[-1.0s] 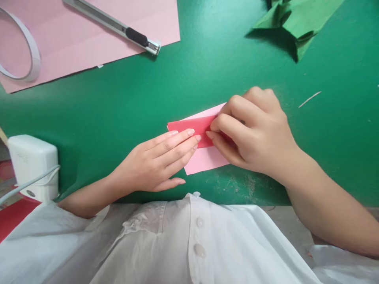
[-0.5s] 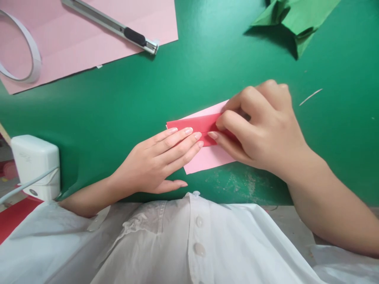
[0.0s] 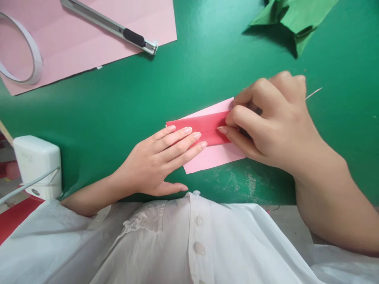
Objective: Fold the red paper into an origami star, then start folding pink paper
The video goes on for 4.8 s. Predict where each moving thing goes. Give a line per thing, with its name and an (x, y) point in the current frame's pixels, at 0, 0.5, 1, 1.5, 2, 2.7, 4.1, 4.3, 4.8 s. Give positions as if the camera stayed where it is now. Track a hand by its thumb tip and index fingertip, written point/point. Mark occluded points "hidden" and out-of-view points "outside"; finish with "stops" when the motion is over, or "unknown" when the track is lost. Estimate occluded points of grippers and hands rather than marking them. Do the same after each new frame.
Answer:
red origami paper: (201, 129) (201, 129) (201, 129) (202, 129) (202, 130) (204, 130) (192, 122) stops
left hand: (193, 189)/(202, 145) (193, 186)/(201, 144) (193, 186)/(201, 144) (190, 185)/(198, 146) (169, 172)/(173, 153) (168, 169)/(173, 154) (183, 175)/(191, 138) (183, 178)/(195, 144) (178, 180)/(188, 150)
right hand: (224, 121)/(237, 124) (220, 124)/(234, 123) (206, 147)/(222, 117) (217, 140)/(234, 116) (219, 140)/(237, 116) (217, 160)/(206, 152) (206, 163)/(202, 158) (205, 167)/(202, 159) (205, 144)/(204, 146)

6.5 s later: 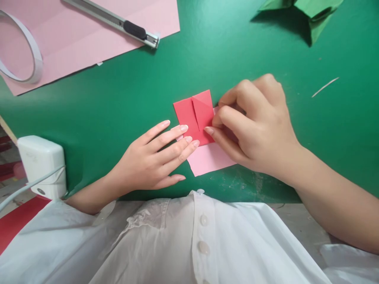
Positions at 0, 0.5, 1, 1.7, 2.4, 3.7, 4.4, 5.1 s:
red origami paper: (196, 120) (195, 120) (195, 119) (195, 119) (195, 119) (199, 111) (204, 133) (200, 136)
small pink paper square: (210, 148) (210, 148) (210, 148) (210, 148) (210, 148) (210, 148) (196, 158) (193, 155)
left hand: (190, 178)/(195, 144) (192, 180)/(196, 144) (192, 180)/(202, 143) (201, 182)/(206, 142) (182, 169)/(187, 152) (177, 153)/(194, 137) (183, 159)/(195, 125) (180, 160)/(187, 149)
right hand: (207, 125)/(220, 128) (211, 122)/(218, 124) (204, 125)/(213, 123) (201, 133)/(216, 117) (217, 130)/(226, 116) (243, 115)/(216, 104) (232, 163)/(219, 164) (214, 160)/(211, 159)

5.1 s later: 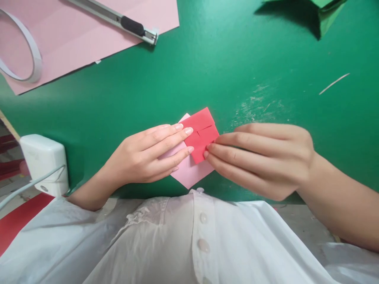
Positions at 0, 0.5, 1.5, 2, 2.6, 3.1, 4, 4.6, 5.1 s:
red origami paper: (200, 135) (197, 129) (197, 128) (196, 129) (197, 128) (196, 128) (197, 128) stops
left hand: (180, 160)/(187, 149) (171, 153)/(182, 149) (183, 166)/(194, 146) (184, 175)/(194, 145) (186, 182)/(201, 146) (193, 182)/(203, 145) (187, 184)/(196, 148) (182, 165)/(184, 156) (174, 155)/(186, 151)
right hand: (214, 160)/(212, 159) (198, 133)/(199, 136) (198, 130)/(208, 127) (204, 124)/(215, 124) (204, 120)/(213, 123) (209, 116)/(216, 119) (209, 132)/(213, 115) (216, 129)/(217, 117) (206, 139)/(219, 122)

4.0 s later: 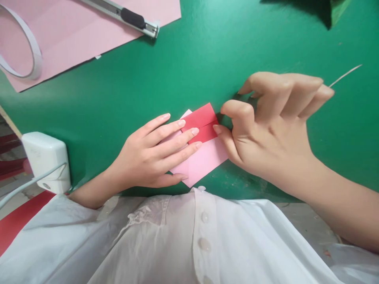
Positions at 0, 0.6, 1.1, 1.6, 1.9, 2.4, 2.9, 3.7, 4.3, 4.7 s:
red origami paper: (200, 125) (200, 125) (202, 125) (203, 122) (209, 94) (203, 86) (210, 99) (212, 77) (221, 71) (223, 74)
left hand: (189, 181)/(198, 146) (183, 162)/(186, 153) (176, 152)/(188, 149) (177, 141)/(190, 95) (199, 90)/(218, 19) (200, 61)/(213, 41) (200, 79)/(207, 75) (207, 89)/(218, 75) (219, 86)/(218, 81) (212, 99)/(212, 93)
right hand: (211, 129)/(215, 111) (219, 126)/(220, 113) (208, 136)/(221, 119) (229, 128)/(230, 135) (232, 94)/(226, 106) (224, 104)/(211, 117) unknown

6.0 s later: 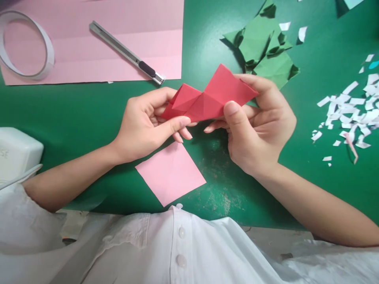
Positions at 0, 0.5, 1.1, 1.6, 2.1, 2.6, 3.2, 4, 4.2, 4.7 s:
red origami paper: (206, 101) (211, 109) (203, 117) (203, 113) (211, 111) (217, 103) (207, 114) (200, 121) (200, 120) (199, 114)
left hand: (206, 118)/(192, 111) (193, 106)/(190, 109) (185, 105)/(182, 87) (206, 131)/(195, 129) (190, 130)/(191, 136) (192, 122)/(180, 129) (198, 126)/(192, 124) (194, 122)/(189, 132) (195, 122)/(185, 134) (197, 122)/(189, 130)
right hand: (221, 103)/(227, 80) (213, 128)/(203, 116) (195, 133)/(182, 115) (200, 125)/(188, 108) (206, 121)/(195, 106) (210, 118)/(205, 121) (205, 123)/(220, 106) (204, 120)/(199, 123) (214, 110)/(200, 122) (209, 115)/(202, 129)

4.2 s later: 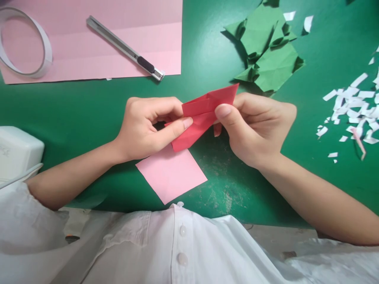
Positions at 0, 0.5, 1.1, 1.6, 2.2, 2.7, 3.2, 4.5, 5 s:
red origami paper: (200, 115) (199, 109) (195, 114) (195, 120) (193, 128) (198, 121) (195, 106) (197, 97) (191, 98)
left hand: (195, 117)/(185, 130) (197, 118)/(189, 126) (196, 125)/(182, 134) (190, 121)/(205, 71) (195, 119)/(198, 111) (192, 107)/(183, 102) (183, 105)/(184, 102) (187, 113)/(206, 87) (186, 113)/(196, 76)
right hand: (214, 105)/(200, 118) (209, 110)/(202, 125) (206, 106)/(209, 121) (199, 112)/(205, 122) (202, 114)/(204, 122) (215, 110)/(207, 124) (223, 105)/(237, 103) (206, 114)/(202, 89) (209, 117)/(201, 105)

